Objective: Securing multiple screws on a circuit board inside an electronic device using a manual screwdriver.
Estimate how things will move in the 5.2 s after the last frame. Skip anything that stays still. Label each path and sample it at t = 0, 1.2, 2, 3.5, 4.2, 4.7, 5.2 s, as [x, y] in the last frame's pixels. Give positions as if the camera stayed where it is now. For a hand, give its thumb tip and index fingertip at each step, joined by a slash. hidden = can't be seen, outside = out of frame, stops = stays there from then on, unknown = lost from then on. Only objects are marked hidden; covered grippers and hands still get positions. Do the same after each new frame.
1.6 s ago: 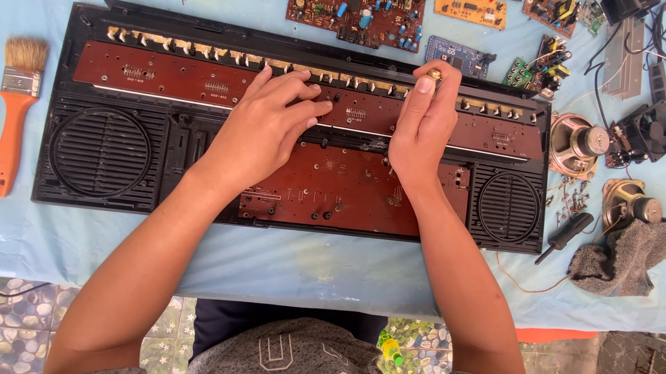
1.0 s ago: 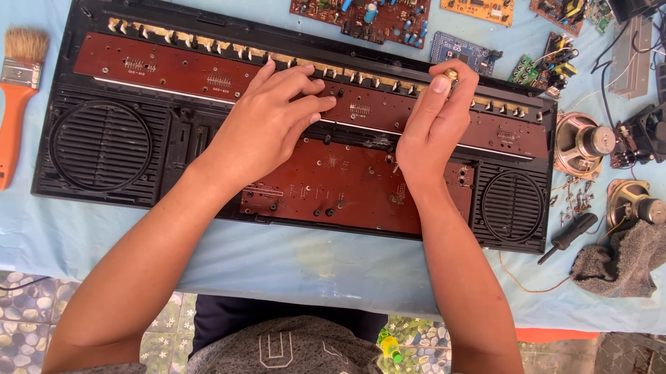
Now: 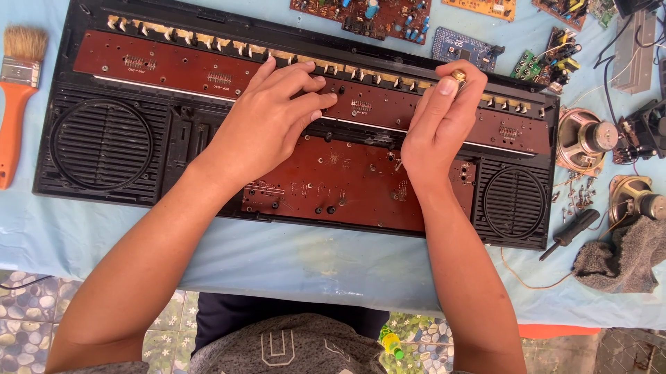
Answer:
clear-handled screwdriver with brass cap: [440, 103] [442, 104] [432, 104] [428, 101] [421, 104] [415, 102] [402, 105]
right hand: [450, 82]/[434, 78] [449, 85]/[457, 66] [420, 91]/[435, 66] [415, 90]/[433, 61] [405, 90]/[422, 64] [399, 88]/[409, 65] [388, 91]/[388, 75]

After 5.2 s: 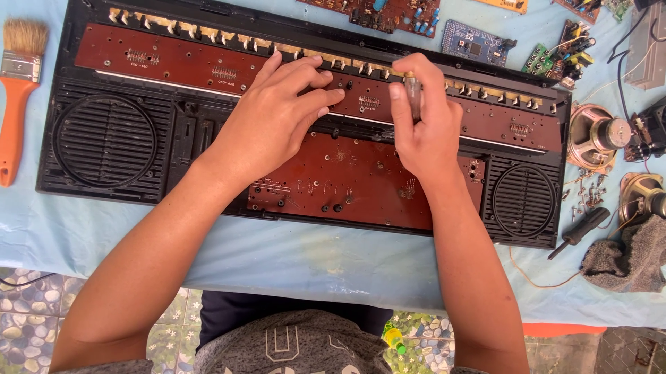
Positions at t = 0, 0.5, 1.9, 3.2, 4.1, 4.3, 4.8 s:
clear-handled screwdriver with brass cap: [412, 102] [435, 99] [446, 102] [458, 99] [453, 95] stops
right hand: [398, 88]/[398, 71] [425, 80]/[433, 62] [439, 80]/[445, 66] [455, 79]/[462, 59] [451, 76]/[456, 57] [448, 73]/[452, 59] [451, 80]/[457, 59]

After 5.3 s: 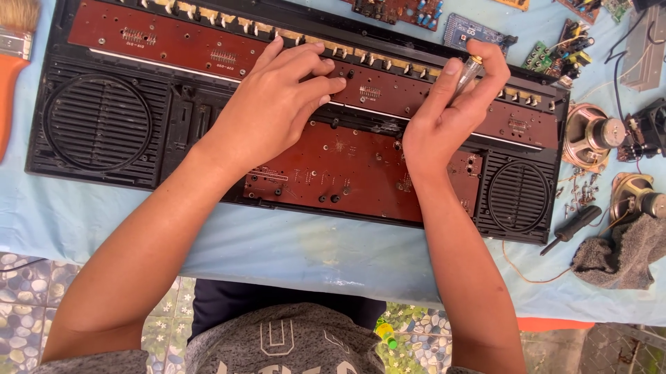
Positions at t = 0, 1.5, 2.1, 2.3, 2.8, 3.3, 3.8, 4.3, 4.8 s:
right hand: [458, 69]/[467, 48] [474, 65]/[467, 57] [474, 64]/[467, 57] [475, 63]/[468, 56] [469, 62]/[462, 57] [469, 63]/[459, 57] [473, 67]/[465, 60] [469, 65]/[458, 59] [475, 65]/[465, 61]

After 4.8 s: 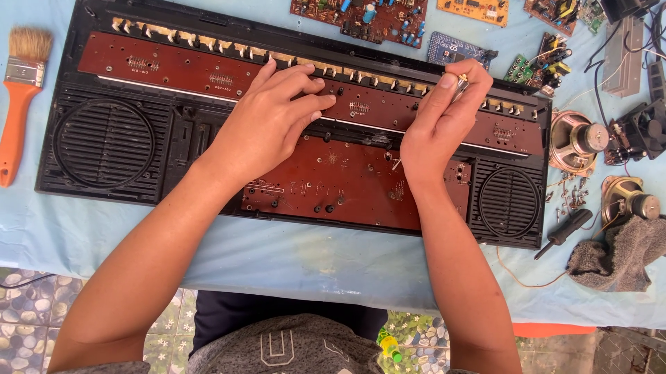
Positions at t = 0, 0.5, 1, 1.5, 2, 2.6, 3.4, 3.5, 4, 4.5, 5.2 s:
clear-handled screwdriver with brass cap: [446, 102] [446, 101] [446, 101] [444, 102] [439, 103] [433, 100] [428, 101] [422, 100] [407, 101] [439, 97] [417, 99]
right hand: [452, 80]/[444, 77] [450, 80]/[444, 74] [451, 79]/[444, 75] [448, 80]/[442, 76] [442, 80]/[435, 77] [435, 77]/[428, 72] [433, 84]/[428, 63] [420, 82]/[421, 62] [401, 92]/[397, 65] [430, 84]/[443, 57] [412, 87]/[411, 57]

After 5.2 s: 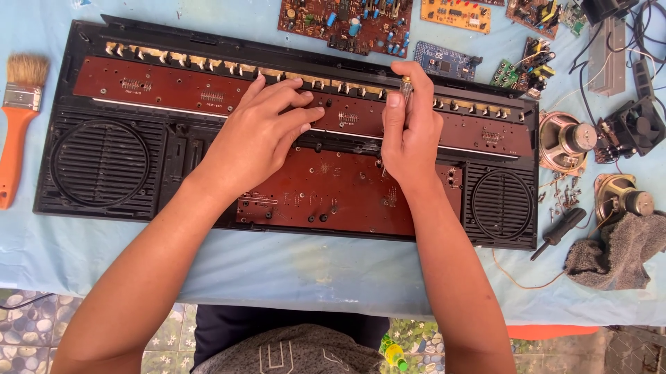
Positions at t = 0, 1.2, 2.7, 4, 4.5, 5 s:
clear-handled screwdriver with brass cap: [402, 108] [415, 109] [416, 111] [417, 111] [420, 111] [412, 113]
right hand: [395, 98]/[394, 69] [404, 92]/[409, 78] [405, 95]/[409, 84] [406, 95]/[410, 85] [412, 95]/[415, 86] [402, 97]/[405, 89]

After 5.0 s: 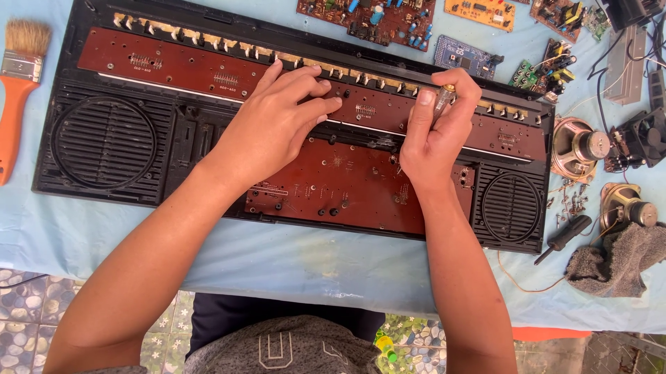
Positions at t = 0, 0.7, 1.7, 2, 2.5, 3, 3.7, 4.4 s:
clear-handled screwdriver with brass cap: [437, 111] [446, 111] [451, 114] [455, 115] [459, 115] [457, 109] [444, 106] [436, 119]
right hand: [428, 93]/[432, 85] [438, 94]/[442, 83] [445, 97]/[453, 87] [450, 95]/[457, 85] [454, 97]/[459, 85] [454, 94]/[459, 76] [439, 88]/[441, 72] [433, 109]/[440, 79]

